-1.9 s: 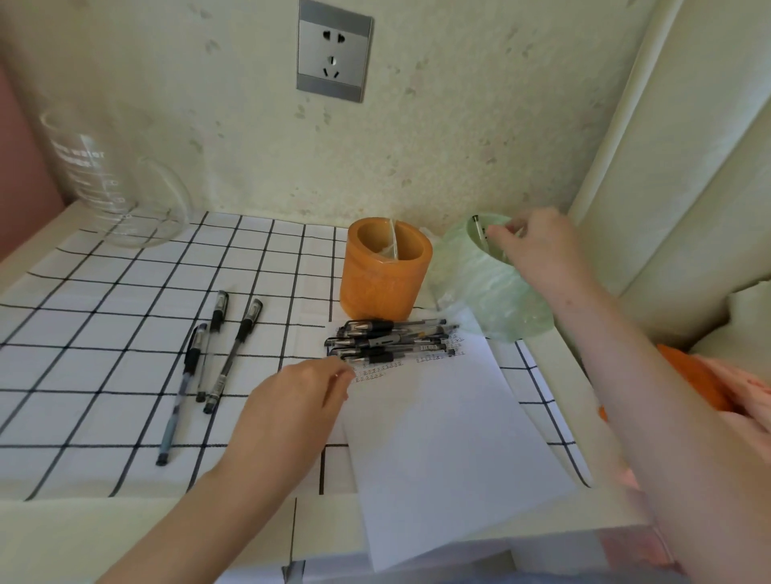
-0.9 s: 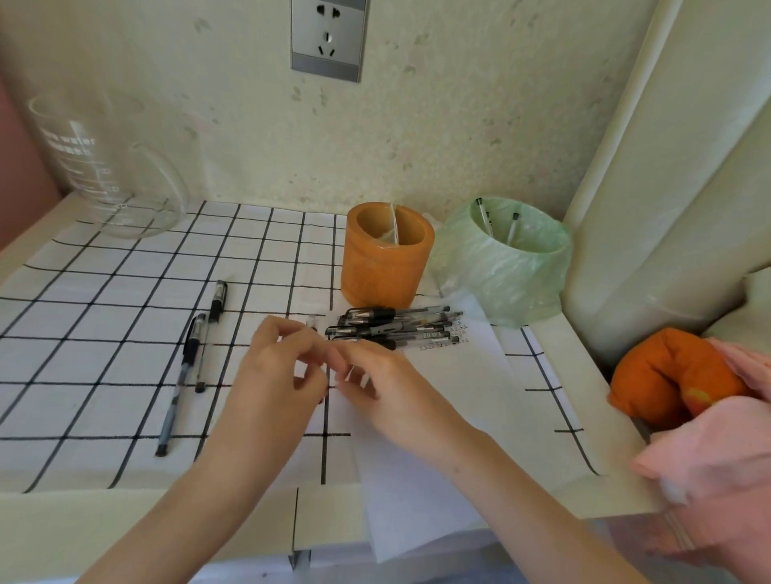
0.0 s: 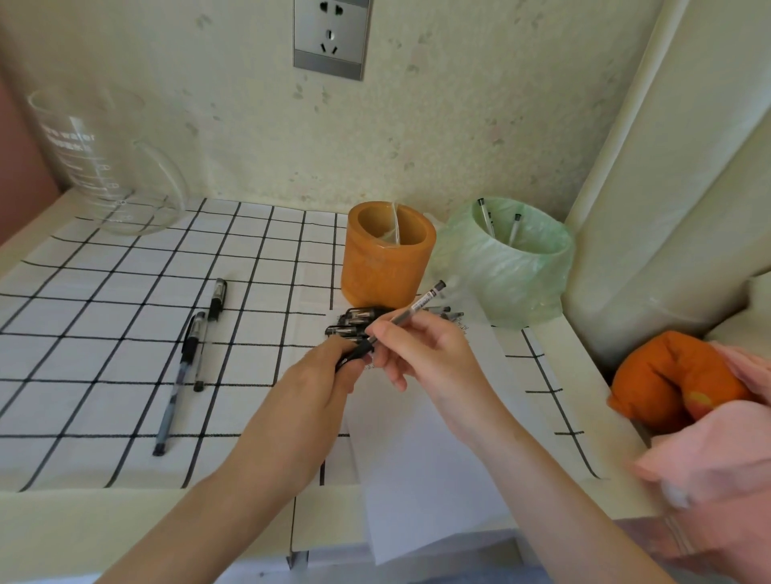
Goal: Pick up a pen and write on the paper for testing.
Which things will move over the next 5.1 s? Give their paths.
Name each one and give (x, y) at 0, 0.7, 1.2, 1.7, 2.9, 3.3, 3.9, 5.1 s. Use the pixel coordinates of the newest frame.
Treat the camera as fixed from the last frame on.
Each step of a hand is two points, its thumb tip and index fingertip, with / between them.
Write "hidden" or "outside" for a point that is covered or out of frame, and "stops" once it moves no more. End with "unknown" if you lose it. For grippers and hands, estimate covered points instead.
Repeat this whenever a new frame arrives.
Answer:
black gel pen: (392, 323) (482, 308) (460, 324) (455, 326) (456, 325) (452, 326) (464, 315) (405, 337)
left hand: (360, 352)/(374, 356) (386, 395)/(382, 374) (389, 429)/(388, 365) (387, 426)/(387, 362) (387, 425)/(387, 362) (387, 425)/(387, 361) (353, 368)/(359, 317) (376, 371)/(366, 401)
right hand: (373, 326)/(370, 335) (446, 294)/(455, 306) (400, 316)/(420, 349) (415, 325)/(434, 346) (415, 326)/(435, 346) (413, 329)/(433, 346) (409, 305)/(422, 329) (384, 338)/(377, 361)

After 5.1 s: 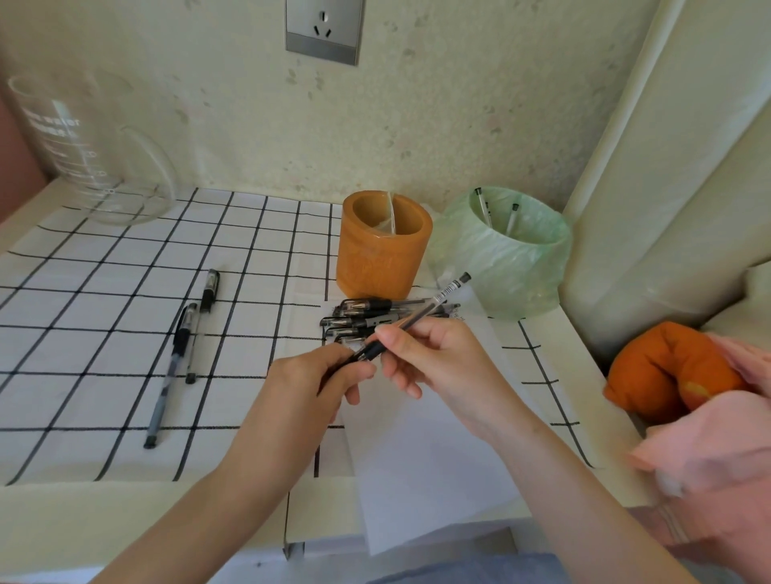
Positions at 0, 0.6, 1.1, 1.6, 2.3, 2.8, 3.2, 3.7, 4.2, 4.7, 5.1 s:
black gel pen: (400, 328) (420, 294) (520, 172) (481, 205) stops
clear gel pen with black grip: (202, 325) (202, 325) (202, 325) (202, 325) (289, 327) (382, 314) (388, 309) (403, 307) (469, 318) (458, 322) (456, 322)
left hand: (371, 362)/(361, 393) (390, 333)/(393, 345) (341, 337)/(355, 344) (247, 371)/(259, 335) (248, 370)/(296, 348) (382, 356)/(375, 286) (367, 352)/(383, 353) (375, 335)/(399, 329) (391, 417)/(392, 356) (383, 427)/(390, 362) (382, 425)/(389, 360)
right hand: (380, 329)/(373, 353) (398, 289)/(394, 324) (502, 178)/(529, 203) (409, 309)/(412, 338) (353, 353)/(342, 344) (343, 318)/(329, 329) (361, 314)/(366, 327) (374, 310)/(378, 326) (435, 306)/(418, 309) (416, 314)/(419, 340) (416, 316)/(424, 341)

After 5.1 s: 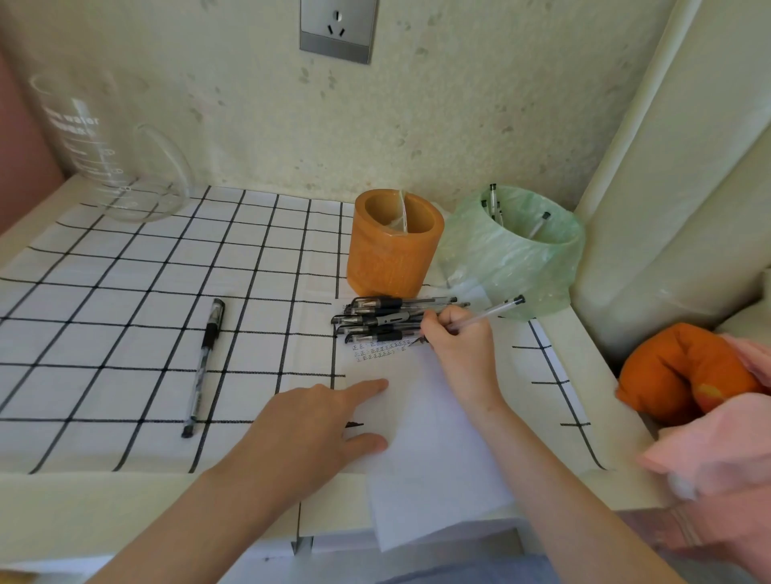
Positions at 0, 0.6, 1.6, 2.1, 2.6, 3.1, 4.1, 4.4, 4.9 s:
clear gel pen with black grip: (470, 320) (470, 321) (470, 320) (469, 326) (434, 330) (420, 337) (416, 301) stops
bluish gel pen with black grip: (202, 366) (202, 366) (202, 366) (202, 366) (202, 366) (202, 366) (211, 332) (246, 332) (362, 336)
left hand: (393, 422)/(400, 358) (391, 421)/(396, 358) (390, 409)/(395, 351) (385, 364)/(372, 295) (386, 366)/(388, 325) (374, 358)/(367, 381) (208, 349)/(185, 334) (231, 350)/(243, 326) (363, 346)/(368, 335)
right hand: (426, 315)/(435, 339) (426, 320)/(434, 342) (429, 320)/(442, 339) (418, 314)/(445, 339) (375, 332)/(379, 361) (392, 335)/(404, 363) (426, 289)/(408, 310) (437, 292)/(418, 305) (382, 337)/(362, 305)

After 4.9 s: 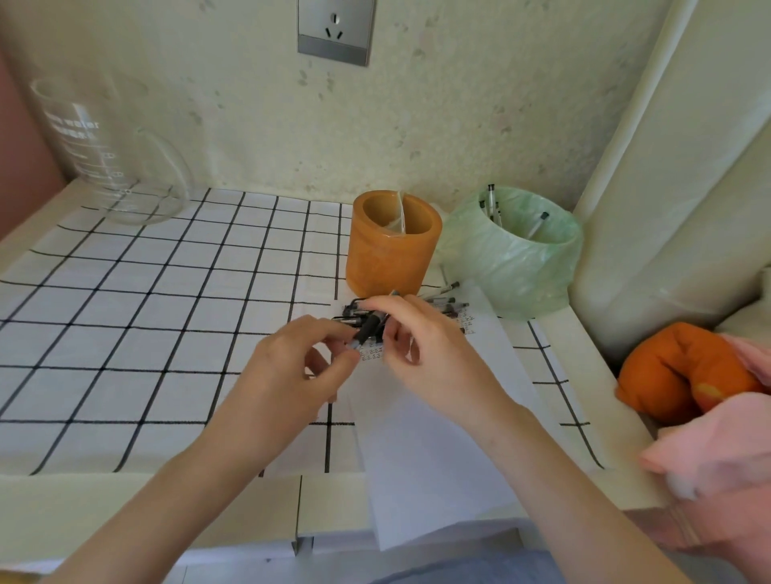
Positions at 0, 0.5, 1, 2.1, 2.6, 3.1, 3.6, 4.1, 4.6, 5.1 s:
bluish gel pen with black grip: (359, 337) (417, 304) (404, 318) (489, 290) (475, 319) (469, 316) (468, 315) (468, 315) (466, 316) (482, 315)
left hand: (360, 347)/(366, 336) (378, 360)/(382, 320) (376, 357)/(384, 356) (392, 392)/(393, 359) (386, 405)/(389, 346) (385, 406)/(388, 346) (385, 402)/(388, 344) (384, 401)/(388, 343) (384, 401)/(387, 346) (380, 386)/(380, 330)
right hand: (380, 338)/(360, 306) (358, 331)/(377, 332) (360, 326)/(373, 334) (453, 279)/(442, 286) (419, 307)/(432, 331) (432, 317)/(451, 336) (431, 315)/(454, 336) (431, 318)/(454, 335) (429, 319)/(452, 334) (436, 309)/(450, 330)

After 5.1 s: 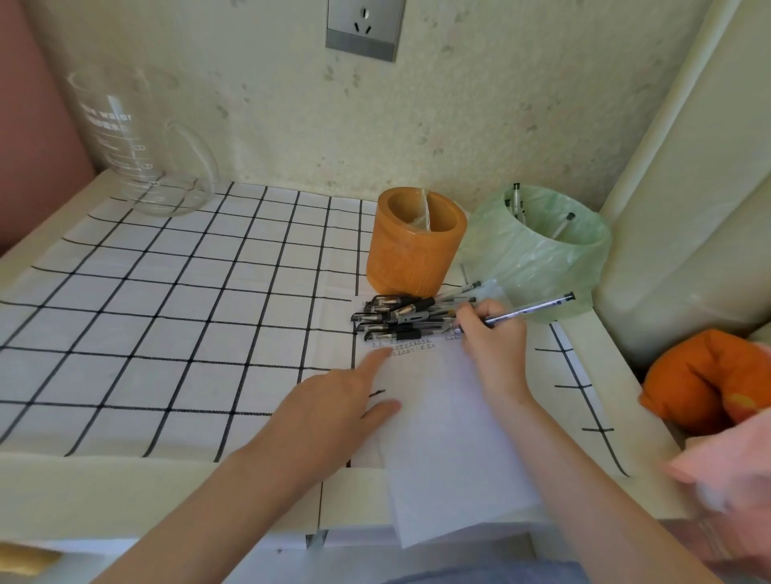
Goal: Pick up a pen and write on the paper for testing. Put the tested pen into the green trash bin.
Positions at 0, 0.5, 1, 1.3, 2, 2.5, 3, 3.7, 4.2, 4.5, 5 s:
bluish gel pen with black grip: (508, 315) (488, 317) (456, 331) (455, 334) (455, 338) (442, 338) hidden hidden hidden hidden hidden
bunch of gel pens: (408, 318) (408, 318) (408, 318) (408, 318) (431, 312) (436, 319) (439, 325) (448, 343) (446, 351) (460, 349) (472, 332)
left hand: (402, 384)/(402, 327) (410, 361)/(396, 279) (406, 357)/(403, 378) (411, 360)/(412, 384) (422, 326)/(404, 301) (423, 332)/(404, 286) (443, 353)/(418, 312) (455, 379)/(464, 325) (395, 319)/(394, 308) (410, 342)/(379, 327) (429, 325)/(421, 331)
right hand: (457, 308)/(472, 330) (432, 296)/(433, 334) (404, 313)/(447, 345) (400, 315)/(447, 349) (464, 310)/(446, 337) (461, 329)/(445, 348) (454, 329)/(430, 347) (435, 315)/(413, 339) (430, 336)/(420, 352) (438, 333)/(430, 339) (446, 326)/(446, 326)

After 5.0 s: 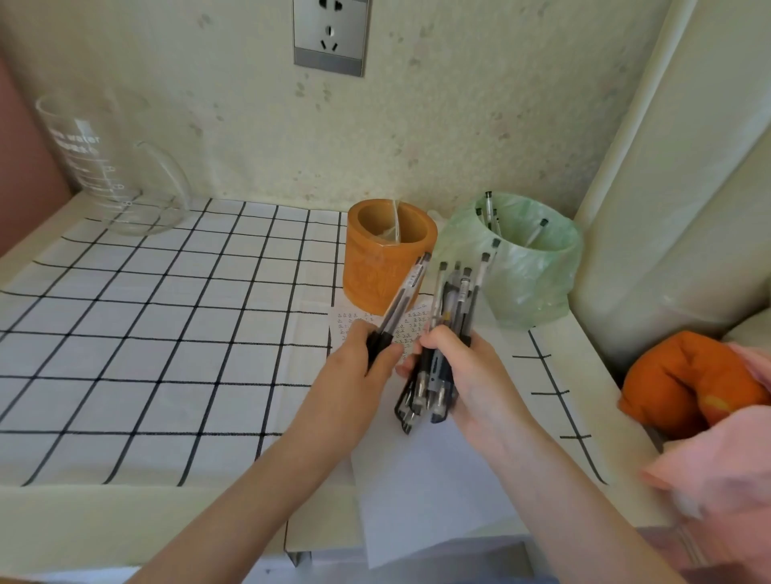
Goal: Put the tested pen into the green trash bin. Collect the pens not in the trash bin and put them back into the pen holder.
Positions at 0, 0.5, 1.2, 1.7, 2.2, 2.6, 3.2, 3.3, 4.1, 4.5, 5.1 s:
bunch of gel pens: (440, 343) (423, 331) (410, 343) (436, 345) (482, 343) (488, 349) (497, 343) (496, 340) (470, 295) (413, 263) (362, 241)
orange pen holder: (389, 256) (389, 256) (389, 256) (389, 256) (389, 256) (391, 257) (382, 250) (377, 291) (378, 350) stops
left hand: (398, 338)/(390, 344) (407, 351)/(417, 323) (422, 406)/(412, 333) (432, 405)/(428, 329) (398, 342)/(365, 266) (424, 295)/(352, 219) (418, 284)/(348, 187) (407, 333)/(341, 218) (434, 405)/(353, 220) (472, 317)/(400, 207) (315, 195)/(327, 181)
right hand: (415, 337)/(415, 337) (390, 333)/(398, 300) (372, 346)/(380, 324) (397, 332)/(398, 307) (460, 297)/(455, 308) (460, 301)/(459, 309) (469, 295)/(469, 303) (468, 292)/(468, 300) (465, 226)/(447, 224) (422, 196)/(357, 180) (372, 199)/(325, 193)

